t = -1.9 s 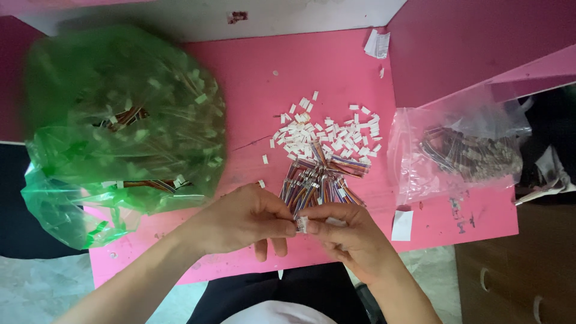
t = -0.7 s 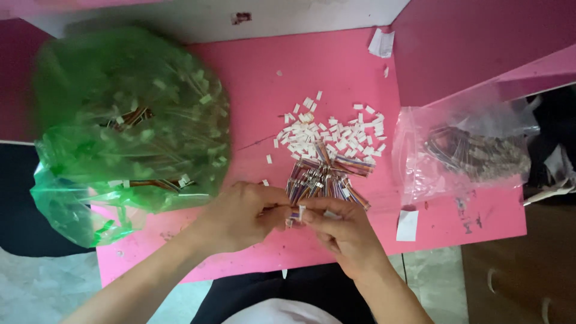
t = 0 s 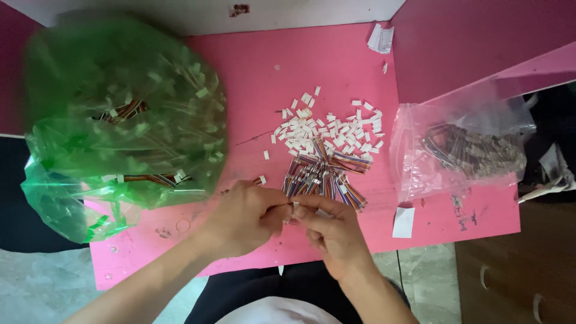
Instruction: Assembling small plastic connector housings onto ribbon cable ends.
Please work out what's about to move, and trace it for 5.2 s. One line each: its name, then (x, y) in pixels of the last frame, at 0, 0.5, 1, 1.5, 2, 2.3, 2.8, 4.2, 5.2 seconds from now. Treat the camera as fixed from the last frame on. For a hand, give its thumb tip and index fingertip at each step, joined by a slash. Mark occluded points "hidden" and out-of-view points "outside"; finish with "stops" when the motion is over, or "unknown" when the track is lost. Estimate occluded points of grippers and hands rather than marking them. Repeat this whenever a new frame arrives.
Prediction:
multicolored ribbon cable: (288, 212) (265, 197) (242, 183) stops
multicolored ribbon cable: hidden hidden hidden (298, 207) (301, 217) (305, 216) (309, 224) (272, 242) (298, 223)
white plastic connector housing: (295, 207) (272, 207) (252, 208) hidden hidden hidden hidden hidden hidden
left hand: (278, 211)/(278, 218) (281, 205)/(273, 196) (297, 216)/(296, 214) (299, 196)/(310, 198) (310, 209)/(318, 217) (299, 218)/(308, 225) (302, 229)/(312, 233) (298, 234)/(296, 248) (295, 231)/(295, 237)
right hand: (300, 212)/(296, 203) (334, 195)/(323, 205) (303, 222)/(299, 225) (306, 229)/(299, 227) (332, 196)/(316, 200) (333, 218)/(322, 205) (322, 228)/(311, 222) (324, 228)/(309, 223) (313, 227)/(307, 220)

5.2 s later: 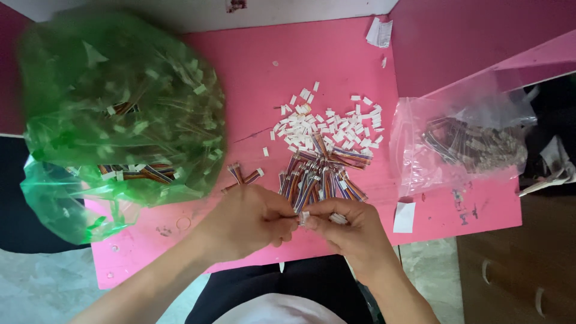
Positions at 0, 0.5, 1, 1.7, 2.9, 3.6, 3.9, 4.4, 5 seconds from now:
multicolored ribbon cable: (296, 219) (297, 209) (293, 214) (287, 219) (286, 210) (240, 190) stops
multicolored ribbon cable: hidden hidden hidden hidden hidden (292, 194) (294, 190) (293, 193) (290, 181)
white plastic connector housing: (305, 217) (304, 208) (302, 212) (298, 215) (292, 207) (263, 187) stops
left hand: (293, 226)/(293, 232) (291, 215)/(287, 227) (288, 220)/(285, 227) (284, 213)/(278, 219) (280, 205)/(274, 204) (280, 208)/(275, 210) (293, 210)/(300, 202) (289, 186)/(299, 189) (298, 206)/(308, 206)
right hand: (312, 223)/(306, 215) (306, 216)/(304, 207) (304, 220)/(301, 210) (300, 218)/(295, 209) (297, 209)/(293, 203) (303, 217)/(299, 223) (300, 218)/(296, 225) (297, 227)/(293, 235) (299, 221)/(305, 232)

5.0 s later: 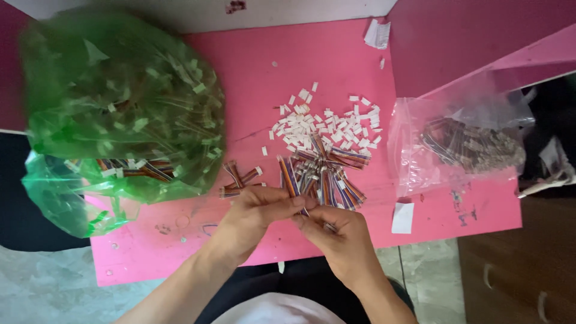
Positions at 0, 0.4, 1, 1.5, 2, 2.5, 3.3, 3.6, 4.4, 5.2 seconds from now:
multicolored ribbon cable: (291, 183) (287, 192) (297, 235) (294, 236) (299, 218) (297, 231) (257, 243) (258, 243) (297, 225) (292, 206)
white plastic connector housing: hidden hidden hidden hidden (315, 208) (313, 216) (309, 230) (311, 230) (305, 223) (297, 204)
left hand: (299, 207)/(309, 208) (281, 180)/(298, 181) (310, 222)/(319, 228) (307, 219)/(318, 225) (297, 222)/(307, 224) (292, 233)/(303, 240) (292, 239)/(292, 250) (293, 238)/(293, 249) (297, 234)/(296, 239) (280, 219)/(278, 224)
right hand: (300, 222)/(306, 234) (301, 228)/(300, 232) (316, 192)/(303, 197) (315, 192)/(305, 199) (324, 210)/(311, 198) (310, 230)/(296, 227) (322, 231)/(308, 224) (323, 231)/(308, 223) (313, 228)/(306, 219) (301, 211)/(297, 203)

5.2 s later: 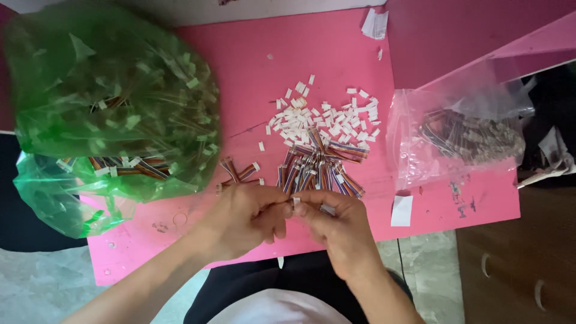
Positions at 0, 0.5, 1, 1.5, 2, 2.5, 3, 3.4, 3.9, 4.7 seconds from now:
multicolored ribbon cable: (290, 204) (238, 185) (242, 182) stops
multicolored ribbon cable: hidden hidden (303, 190) (300, 217) (285, 211) (303, 225) (300, 223) (305, 229) (262, 236) (261, 235)
white plastic connector housing: (296, 202) (281, 192) (266, 183) stops
white plastic connector housing: hidden hidden hidden hidden (315, 207) hidden hidden hidden (310, 227) (309, 226)
left hand: (280, 217)/(278, 222) (285, 205)/(273, 196) (298, 211)/(297, 211) (307, 203)/(316, 209) (293, 200)/(306, 204) (299, 232)/(307, 238) (294, 227)/(303, 233) (298, 231)/(308, 236) (292, 231)/(294, 242) (292, 231)/(293, 242)
right hand: (301, 208)/(297, 200) (340, 189)/(331, 195) (309, 213)/(305, 219) (328, 205)/(314, 203) (329, 201)/(313, 185) (319, 205)/(311, 204) (313, 220)/(304, 218) (318, 226)/(306, 216) (322, 228)/(310, 219) (322, 228)/(312, 217)

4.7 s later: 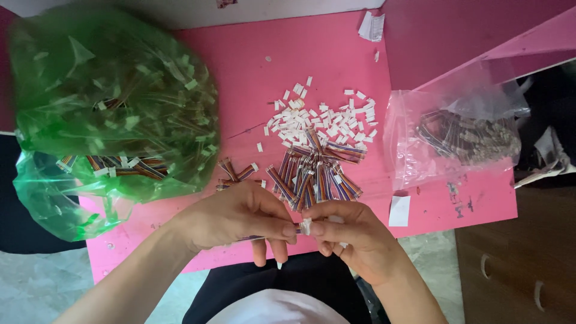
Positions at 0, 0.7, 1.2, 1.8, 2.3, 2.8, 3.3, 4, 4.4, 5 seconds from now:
multicolored ribbon cable: (259, 236) (261, 236) (294, 218) (296, 211) (293, 210) (296, 203) (292, 208) (226, 182) stops
multicolored ribbon cable: (281, 184) (281, 184) (281, 184) (281, 184) (281, 184) (281, 184) (281, 184) (277, 189) (294, 181) (291, 225)
white plastic connector housing: (307, 226) (309, 224) (302, 217) (303, 210) (299, 209) (305, 201) (298, 207) (227, 170) stops
left hand: (290, 231)/(291, 242) (291, 231)/(292, 241) (297, 225)/(295, 235) (292, 218)/(287, 230) (283, 215)/(279, 218) (288, 213)/(285, 205) (285, 214)/(285, 204) (262, 197)/(259, 196) (293, 193)/(297, 199) (297, 202)/(308, 206)
right hand: (320, 228)/(310, 217) (320, 229)/(311, 218) (310, 223)/(303, 212) (307, 218)/(303, 207) (303, 213)/(299, 202) (308, 208)/(304, 198) (302, 210)/(297, 200) (291, 204)/(298, 202) (304, 207)/(305, 217) (322, 193)/(317, 205)

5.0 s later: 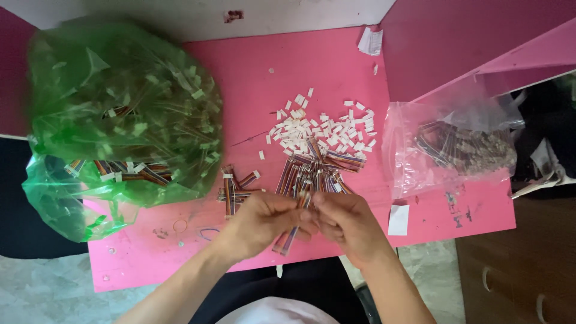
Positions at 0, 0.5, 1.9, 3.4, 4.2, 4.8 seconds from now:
multicolored ribbon cable: (293, 225) (286, 237) (276, 237) (309, 219) (305, 216) (306, 205)
white plastic connector housing: hidden hidden (311, 227) (309, 223) (308, 225) (306, 213)
left hand: (297, 209)/(308, 213) (305, 221)/(313, 230) (296, 239)/(296, 249) (296, 234)/(294, 245) (296, 230)/(294, 242) (297, 221)/(291, 230)
right hand: (321, 200)/(317, 212) (309, 199)/(296, 201) (323, 228)/(309, 220) (321, 226)/(308, 218) (320, 226)/(308, 218) (311, 219)/(305, 215)

